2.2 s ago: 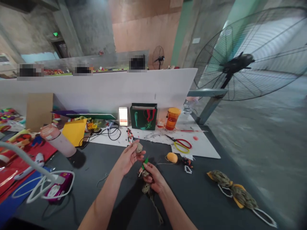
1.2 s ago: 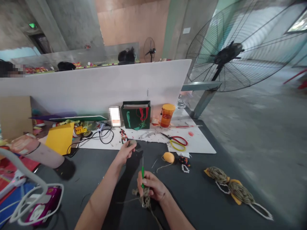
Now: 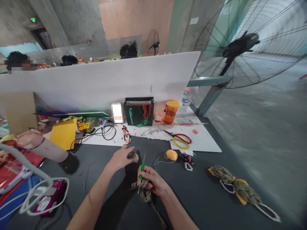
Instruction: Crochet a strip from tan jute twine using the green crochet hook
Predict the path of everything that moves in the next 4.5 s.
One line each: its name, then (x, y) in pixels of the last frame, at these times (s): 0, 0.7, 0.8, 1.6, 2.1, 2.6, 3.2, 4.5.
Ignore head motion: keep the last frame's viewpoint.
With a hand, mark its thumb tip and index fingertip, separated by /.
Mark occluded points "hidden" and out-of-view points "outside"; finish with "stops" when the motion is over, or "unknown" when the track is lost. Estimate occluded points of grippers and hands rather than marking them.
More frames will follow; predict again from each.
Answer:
green crochet hook: (142, 168) (143, 168) (143, 168) (143, 167) (143, 160) (144, 151) (143, 152) (148, 158)
crocheted jute strip: (145, 194) (145, 192) (145, 193) (145, 194) (142, 184) (137, 172) (137, 173) (140, 175)
tan jute twine ball: (135, 157) (120, 134) stops
left hand: (135, 159)/(136, 150) (120, 131)/(118, 129) (119, 132)/(117, 130) (117, 152)/(120, 145) (131, 160)/(138, 153) (127, 169)/(133, 153) (128, 158)/(132, 158) (127, 166)/(132, 151)

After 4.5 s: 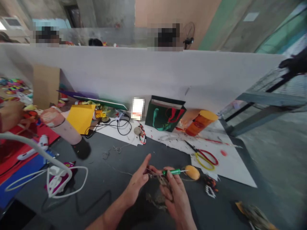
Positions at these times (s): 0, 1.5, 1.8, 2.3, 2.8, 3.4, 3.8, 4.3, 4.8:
green crochet hook: (173, 172) (171, 181) (173, 180) (168, 184) (175, 182) (174, 180) (172, 177) (165, 197) (178, 182)
crocheted jute strip: (161, 188) (158, 197) (159, 195) (155, 194) (157, 191) (156, 193) (157, 194) (153, 193) (158, 194)
left hand: (147, 175)/(150, 156) (157, 185)/(146, 154) (157, 184)/(149, 154) (154, 177)/(145, 155) (153, 178)/(149, 158) (154, 181)/(153, 160) (153, 182)/(152, 160) (154, 177)/(147, 156) (152, 179)/(153, 162)
right hand: (166, 172)/(164, 171) (161, 178)/(158, 177) (163, 176)/(160, 176) (157, 178)/(153, 175) (167, 179)/(162, 178) (163, 176)/(161, 178) (164, 176)/(161, 178) (156, 184)/(151, 181) (170, 180)/(166, 178)

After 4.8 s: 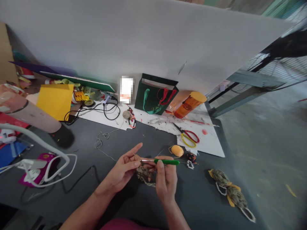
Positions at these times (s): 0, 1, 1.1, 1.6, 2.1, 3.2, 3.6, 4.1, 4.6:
green crochet hook: (166, 162) (160, 166) (155, 171) (165, 163) (158, 161) (163, 158) (163, 158) (161, 171) (168, 160)
left hand: (141, 162)/(142, 145) (143, 162)/(137, 140) (143, 161)/(135, 139) (141, 160)/(138, 142) (144, 164)/(141, 144) (146, 167)/(141, 143) (145, 166)/(141, 143) (147, 166)/(138, 141) (145, 164)/(142, 143)
right hand: (159, 160)/(154, 159) (149, 163)/(144, 160) (146, 165)/(142, 161) (159, 161)/(153, 160) (151, 158)/(148, 160) (153, 156)/(151, 157) (153, 156)/(152, 157) (150, 162)/(149, 161) (158, 157)/(157, 160)

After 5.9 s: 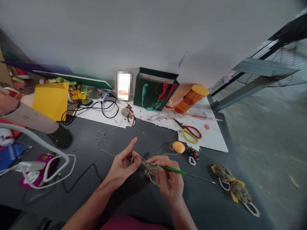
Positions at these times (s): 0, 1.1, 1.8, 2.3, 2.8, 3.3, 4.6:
green crochet hook: (172, 169) (161, 176) (162, 163) (164, 166) (166, 158) (157, 176) (158, 158)
crocheted jute strip: (151, 172) (143, 175) (146, 176) (147, 176) (146, 175) (143, 176) (146, 175)
left hand: (142, 160)/(136, 137) (142, 161)/(141, 142) (144, 163)/(141, 141) (143, 162)/(142, 143) (142, 166)/(146, 149) (143, 161)/(140, 143) (144, 163)/(143, 143)
right hand: (159, 166)/(156, 165) (148, 167)/(145, 165) (152, 160)/(149, 161) (154, 163)/(149, 161) (158, 158)/(153, 160) (146, 165)/(143, 164) (151, 156)/(148, 157)

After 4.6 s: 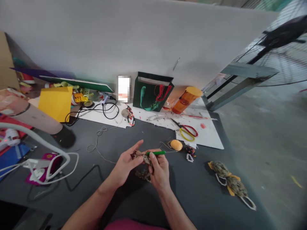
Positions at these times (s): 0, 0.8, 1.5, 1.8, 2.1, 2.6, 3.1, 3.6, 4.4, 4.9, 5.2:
green crochet hook: (156, 153) (131, 153) (123, 149) (118, 142) (142, 148) (157, 165) (158, 165) (161, 170) (169, 171) stops
crocheted jute strip: (145, 169) (137, 172) (137, 164) (142, 163) (152, 181) (153, 190) (150, 190) (153, 193) (154, 190) stops
left hand: (144, 157)/(143, 141) (121, 155)/(118, 136) (112, 152)/(108, 136) (107, 145)/(103, 130) (133, 148)/(130, 132) (146, 160)/(145, 142) (148, 164)/(148, 146) (145, 162)/(142, 140) (151, 173)/(148, 145) (152, 175)/(146, 144) (151, 177)/(148, 145)
right hand: (149, 151)/(147, 153) (143, 176)/(146, 174) (158, 175)/(160, 173) (169, 178)/(171, 172) (163, 175)/(164, 164) (151, 166)/(149, 159) (152, 166)/(151, 159) (153, 169)/(151, 162) (161, 170)/(158, 163) stops

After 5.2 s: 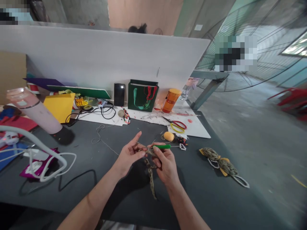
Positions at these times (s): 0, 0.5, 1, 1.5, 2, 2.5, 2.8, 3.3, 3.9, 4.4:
green crochet hook: (163, 146) (165, 148) (164, 148) (164, 148) (165, 157) (165, 149) (165, 148) (168, 146) stops
right hand: (153, 146)/(153, 145) (154, 146)/(153, 146) (154, 145)/(152, 145) (153, 146)/(151, 146) (152, 148)/(152, 149) (155, 145)/(155, 147) (156, 145)/(155, 147) (159, 145)/(158, 147) stops

